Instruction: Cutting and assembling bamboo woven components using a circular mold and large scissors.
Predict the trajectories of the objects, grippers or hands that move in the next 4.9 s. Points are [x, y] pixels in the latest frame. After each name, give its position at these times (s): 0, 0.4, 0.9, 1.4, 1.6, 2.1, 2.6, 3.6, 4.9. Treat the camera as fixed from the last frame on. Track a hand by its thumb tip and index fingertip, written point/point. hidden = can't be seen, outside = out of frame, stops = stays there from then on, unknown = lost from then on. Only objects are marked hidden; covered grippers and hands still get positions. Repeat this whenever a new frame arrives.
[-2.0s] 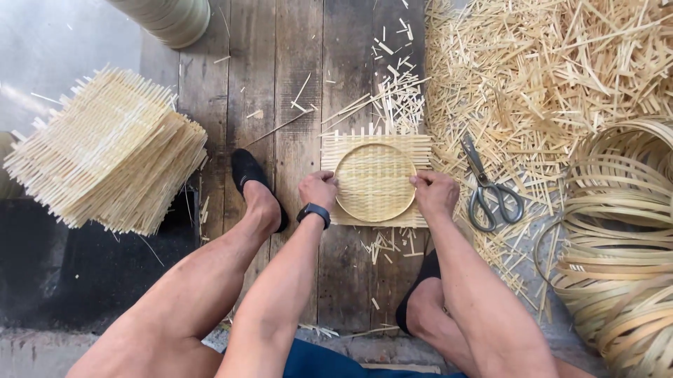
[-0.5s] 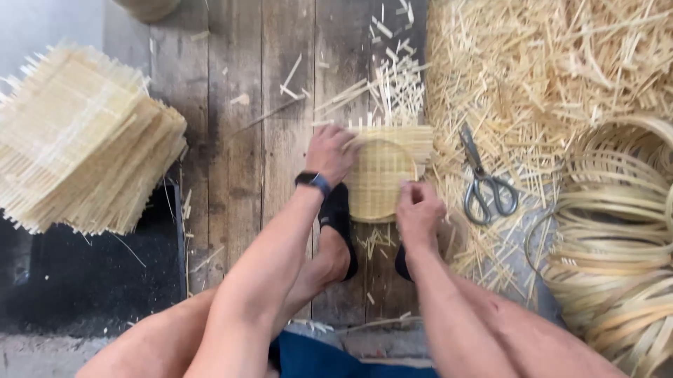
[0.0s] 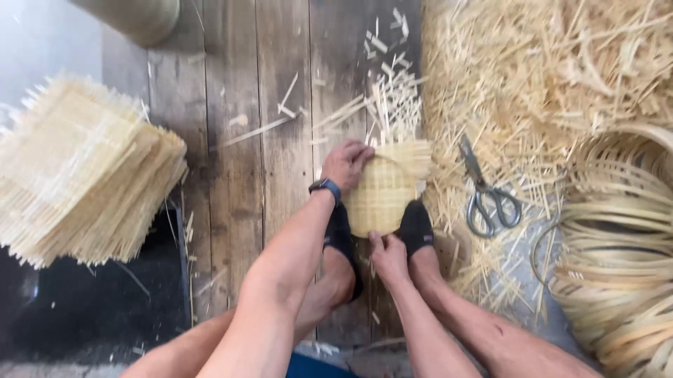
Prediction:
large metal scissors: [483, 189] [483, 189] [483, 189] [483, 189] [483, 189] [483, 189] [483, 189] [467, 196] [433, 186]
round wooden mold: hidden hidden hidden hidden hidden hidden hidden [363, 191] [386, 196]
woven bamboo mat: [379, 189] [377, 190] [368, 185] [367, 196] [363, 198] [365, 198] [370, 204] hidden hidden
thin bamboo hoop: [376, 194] [375, 195] [368, 187] [367, 197] [363, 198] [364, 199] [370, 204] hidden hidden
left hand: [371, 148]/[367, 144] [370, 150]/[371, 145] [364, 143]/[360, 150] [365, 148]/[359, 157] [363, 153]/[354, 153] [327, 176]/[322, 175] [342, 170]/[325, 161] [387, 192]/[348, 168] [395, 222]/[391, 169]
right hand: [371, 228]/[373, 237] [369, 231]/[374, 239] [375, 147]/[377, 146] [385, 148]/[389, 159] [384, 150]/[386, 163] [334, 164]/[357, 157] [379, 147]/[386, 147] [468, 228]/[479, 214] [440, 201]/[455, 190]

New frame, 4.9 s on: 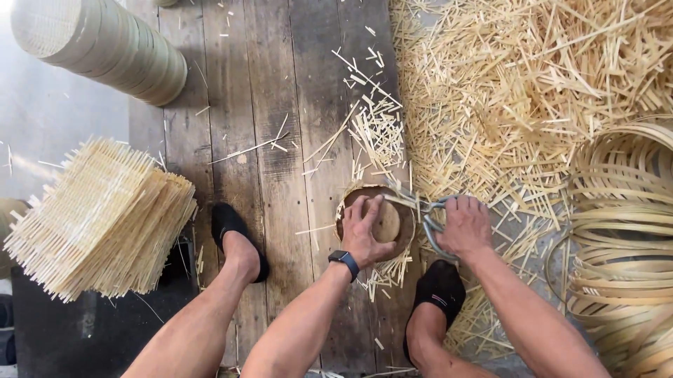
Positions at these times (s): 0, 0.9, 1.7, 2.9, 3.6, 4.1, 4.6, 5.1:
left hand: [390, 246]/[379, 195] [392, 238]/[374, 192] [394, 244]/[384, 196] [385, 250]/[380, 197] [387, 244]/[389, 206] [389, 244]/[384, 201] [390, 246]/[385, 198] [384, 260]/[393, 211]
right hand: [439, 222]/[453, 210] [434, 223]/[454, 214] [441, 221]/[458, 212] [458, 223]/[464, 219] [430, 217]/[452, 207] [432, 220]/[452, 209] [442, 223]/[457, 211] [441, 226]/[463, 209]

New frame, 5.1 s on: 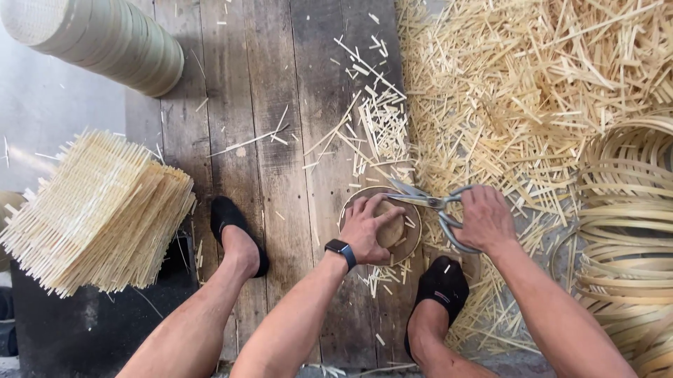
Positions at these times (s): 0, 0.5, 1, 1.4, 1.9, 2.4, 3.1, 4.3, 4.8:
large metal scissors: [436, 203] [462, 195] [450, 215] [433, 206] [478, 194] [482, 204] stops
round wooden mold: [381, 224] [378, 219] [381, 223] [384, 229] [383, 230] [384, 236] [379, 237] [398, 230] [408, 234]
woven bamboo mat: hidden hidden hidden hidden hidden hidden hidden [387, 218] [371, 220]
thin bamboo hoop: [381, 224] [377, 219] [380, 223] [384, 229] [384, 228] [388, 232] [381, 237] [389, 218] [371, 220]
left hand: [388, 254]/[397, 204] [398, 248]/[388, 199] [403, 237]/[375, 195] [392, 258]/[399, 209] [382, 196]/[376, 178] [403, 199]/[398, 193] [350, 216]/[345, 213] [371, 230]/[376, 210] [341, 195]/[347, 193]
right hand: [446, 218]/[469, 201] [461, 215]/[483, 207] [458, 230]/[475, 232] [452, 216]/[466, 209] [479, 228]/[504, 203] [415, 221]/[421, 222] [413, 241]/[421, 239] [387, 239]/[416, 207] [420, 238]/[421, 230]

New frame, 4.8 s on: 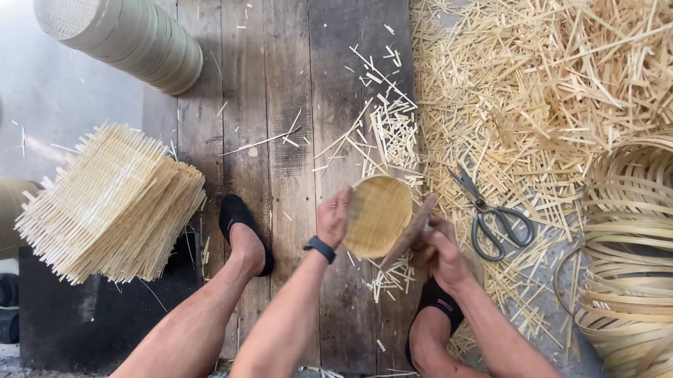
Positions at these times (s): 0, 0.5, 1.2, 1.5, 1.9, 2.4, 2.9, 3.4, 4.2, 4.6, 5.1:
round wooden mold: [412, 233] [445, 243] [418, 246] [377, 226] [377, 222] [385, 217] [374, 214] hidden hidden hidden hidden
woven bamboo mat: [377, 216] [356, 235] outside outside outside outside outside hidden hidden hidden hidden
thin bamboo hoop: [377, 216] [356, 235] outside outside outside outside outside hidden hidden hidden hidden
woven bamboo mat: [91, 192] [91, 192] [91, 192] [91, 192] [101, 195] [108, 183] [90, 93] [369, 215] [363, 217] [372, 214] [371, 215]
left hand: [348, 191]/[353, 190] [320, 215]/[319, 222] [386, 232]/[387, 249] [344, 215]/[337, 205] [155, 190]/[120, 168] [97, 212]/[82, 223] [51, 146]/[22, 144] [331, 222]/[328, 214] [360, 250]/[357, 254] [364, 251]/[367, 250] [430, 299]/[428, 292]
right hand: [424, 237]/[424, 230] [463, 248]/[452, 234] [440, 247]/[432, 226] [410, 235]/[411, 231] [406, 245]/[402, 241] [413, 241]/[409, 244] [404, 236]/[401, 243] [408, 217]/[409, 214] [401, 221]/[406, 212] [458, 207]/[475, 196] outside

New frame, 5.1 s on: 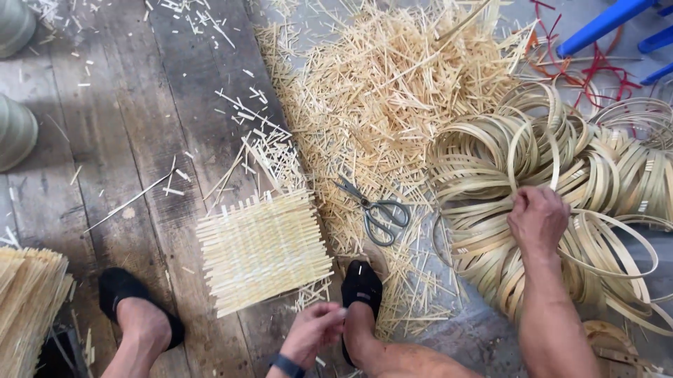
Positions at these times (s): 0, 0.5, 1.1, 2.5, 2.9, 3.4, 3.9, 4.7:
thin bamboo hoop: [534, 163] [341, 276] [328, 322] [264, 253] [266, 255] [270, 250] [268, 251] [266, 245]
left hand: [335, 306]/[333, 301] [306, 237]/[316, 228] [245, 222]/[273, 267] [228, 262]/[223, 259] [231, 259]/[226, 257] [238, 260]/[231, 257] [238, 262]/[234, 259] [250, 211]/[248, 205]
right hand: [513, 196]/[517, 193] [335, 237]/[343, 210] [285, 252]/[289, 249] [301, 234]/[304, 229] [302, 232]/[306, 229] [306, 228]/[311, 224] [302, 229]/[307, 225] [277, 279]/[286, 286]

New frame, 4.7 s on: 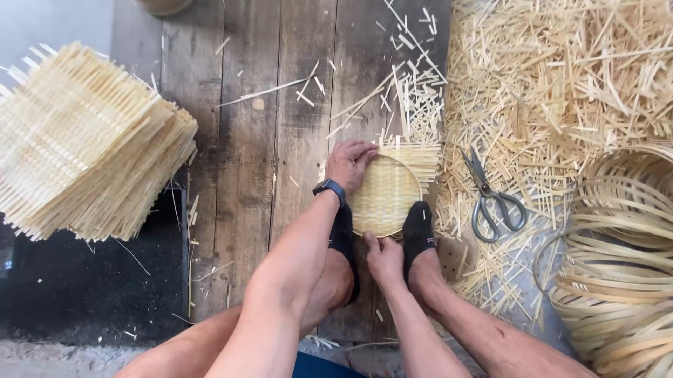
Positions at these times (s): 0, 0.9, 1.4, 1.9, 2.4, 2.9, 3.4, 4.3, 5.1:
large metal scissors: [487, 193] [487, 193] [487, 193] [487, 193] [487, 193] [480, 184] [481, 224] [455, 197] [460, 188]
round wooden mold: hidden hidden hidden hidden [399, 193] [388, 182] [399, 201] [407, 197] [413, 197]
woven bamboo mat: [383, 190] [369, 187] [370, 195] [362, 197] [417, 185] [418, 170] [425, 194] [414, 222] [418, 165]
thin bamboo hoop: [381, 195] [369, 189] [370, 195] [361, 197] hidden hidden hidden hidden hidden
left hand: [374, 151]/[374, 144] [361, 144]/[358, 148] [350, 154]/[343, 150] [328, 163]/[324, 165] [377, 206]/[383, 182] [400, 200]/[371, 167] [408, 221]/[416, 174] [407, 219]/[415, 169] [422, 211]/[410, 164]
right hand: [368, 229]/[370, 239] [384, 138]/[388, 144] [356, 138]/[361, 144] [347, 150]/[358, 146] [543, 227]/[551, 228] [480, 222]/[496, 206] [466, 227]/[481, 222] [464, 208]/[472, 206] [457, 203]/[479, 192]

